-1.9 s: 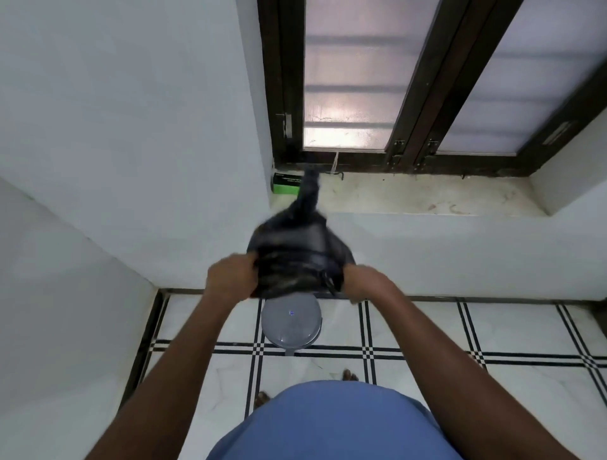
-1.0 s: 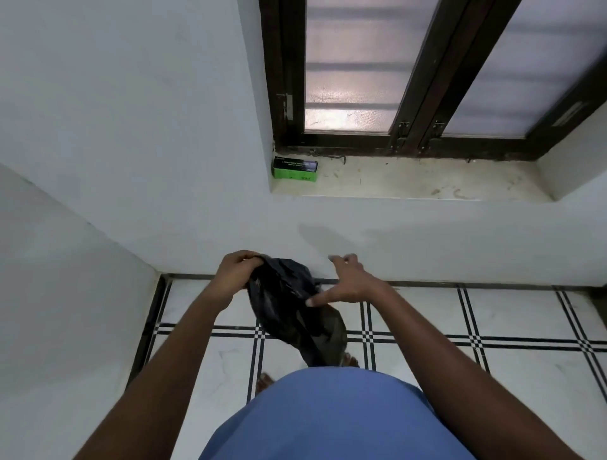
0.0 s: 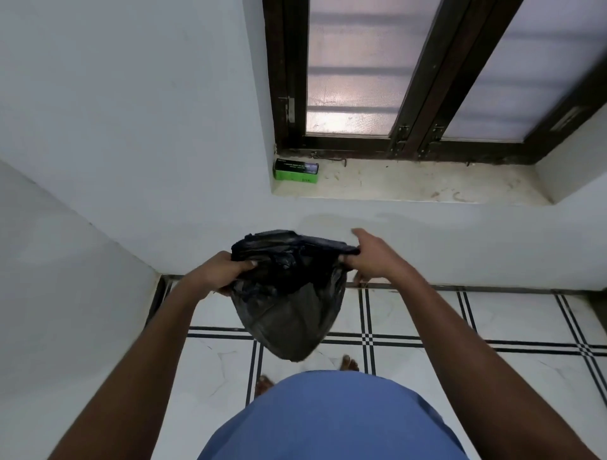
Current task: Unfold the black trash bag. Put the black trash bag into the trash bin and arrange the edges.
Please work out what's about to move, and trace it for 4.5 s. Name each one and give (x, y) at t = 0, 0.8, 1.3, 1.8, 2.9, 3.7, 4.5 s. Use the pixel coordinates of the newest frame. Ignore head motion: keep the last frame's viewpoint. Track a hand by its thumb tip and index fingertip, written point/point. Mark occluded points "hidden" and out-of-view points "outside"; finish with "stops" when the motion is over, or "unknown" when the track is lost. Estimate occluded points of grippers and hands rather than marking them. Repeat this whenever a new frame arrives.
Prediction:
black trash bag: (289, 289) (295, 281) (308, 195) (322, 211) (344, 238) (275, 307) (283, 290)
left hand: (254, 266)/(248, 275) (213, 261)/(219, 248) (236, 234)/(229, 229) (268, 257)/(264, 256) (284, 265)/(289, 260) (246, 299)/(248, 292) (269, 282)/(271, 283)
right hand: (345, 260)/(349, 239) (355, 240)/(348, 224) (326, 230)/(338, 220) (348, 249)/(356, 234) (366, 273)/(364, 280) (303, 302)/(300, 312) (299, 281)/(295, 287)

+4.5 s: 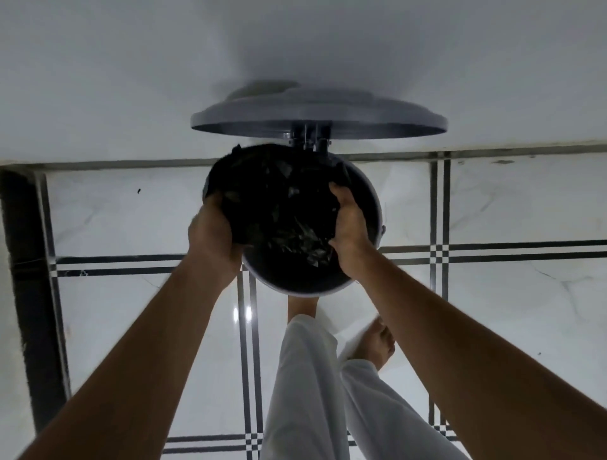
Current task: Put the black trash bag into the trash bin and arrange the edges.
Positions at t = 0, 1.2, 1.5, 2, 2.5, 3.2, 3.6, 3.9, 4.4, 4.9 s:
black trash bag: (280, 209) (312, 271) (305, 282) (309, 244) (306, 234) (306, 223) (308, 222) (309, 224) (307, 221) (304, 221)
left hand: (233, 192)/(242, 192) (230, 251)/(247, 251) (224, 268)/(240, 262) (219, 225)/(228, 224) (222, 201)/(217, 205) (260, 164)/(256, 171) (258, 156)/(256, 161) (255, 160)/(257, 164) (260, 168)/(261, 168) (258, 172)/(259, 176)
right hand: (325, 181)/(310, 193) (392, 268)/(379, 264) (378, 280)/(366, 281) (403, 209)/(396, 205) (395, 195)/(391, 197) (375, 176)/(374, 190) (368, 165)/(368, 178) (367, 161)/(367, 182) (354, 167)/(353, 179) (367, 172)/(360, 187)

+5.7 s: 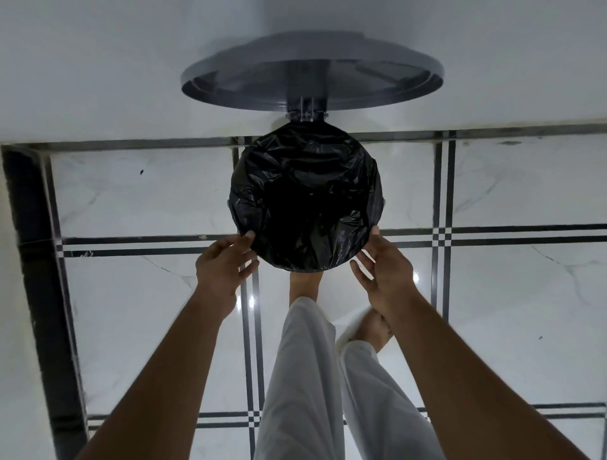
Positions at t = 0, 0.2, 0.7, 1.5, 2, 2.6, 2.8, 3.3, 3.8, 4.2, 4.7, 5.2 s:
left hand: (254, 234)/(248, 239) (241, 250)/(244, 247) (253, 250)/(261, 248) (258, 251)/(261, 245) (231, 194)/(237, 198) (240, 157)/(247, 175) (239, 179)/(242, 176) (322, 239)/(300, 246) (325, 212)/(300, 189) (313, 239)/(300, 242) (322, 203)/(300, 199) (320, 207)/(309, 205)
right hand: (368, 234)/(365, 234) (363, 241)/(363, 235) (365, 238)/(353, 246) (363, 246)/(357, 240) (385, 199)/(376, 202) (376, 184)/(368, 191) (377, 202)/(379, 194) (384, 177)/(362, 196) (383, 176)/(365, 200) (383, 175)/(368, 202) (382, 177)/(372, 204) (384, 177)/(374, 206)

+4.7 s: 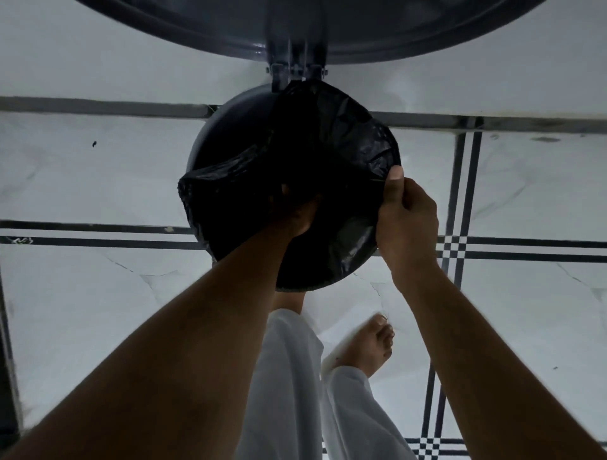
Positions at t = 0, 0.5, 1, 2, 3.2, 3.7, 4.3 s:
left hand: (315, 197)/(289, 190) (311, 203)/(299, 198) (254, 157)/(238, 159) (167, 163)/(164, 187) (221, 264)/(231, 260) (168, 159)/(183, 172) (190, 175)/(197, 169)
right hand: (399, 167)/(380, 204) (403, 167)/(384, 207) (402, 166)/(379, 205) (401, 170)/(380, 206) (399, 168)/(380, 206) (434, 191)/(413, 210) (376, 239)/(371, 236)

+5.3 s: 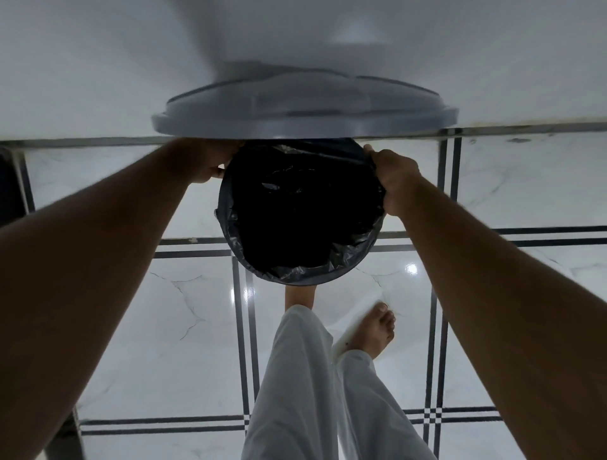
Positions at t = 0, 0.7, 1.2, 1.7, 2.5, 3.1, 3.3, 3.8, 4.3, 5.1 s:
grey trash bin lid: (304, 107) (304, 107) (304, 107) (304, 107) (304, 107) (304, 107) (304, 107) (304, 107) (321, 93) (303, 216)
left hand: (251, 146)/(257, 152) (202, 218)/(209, 235) (271, 282)/(275, 274) (276, 284)/(279, 273) (204, 225)/(223, 217) (215, 194)/(227, 198) (239, 201)/(243, 196) (260, 64)/outside (254, 104)/(228, 75) (293, 328)/(273, 276)
right hand: (363, 148)/(360, 163) (387, 241)/(373, 246) (355, 255)/(345, 260) (352, 268)/(350, 259) (386, 218)/(362, 227) (379, 207)/(400, 196) (372, 212)/(380, 199) (458, 76)/(509, 16) (433, 105)/(432, 79) (328, 311)/(348, 264)

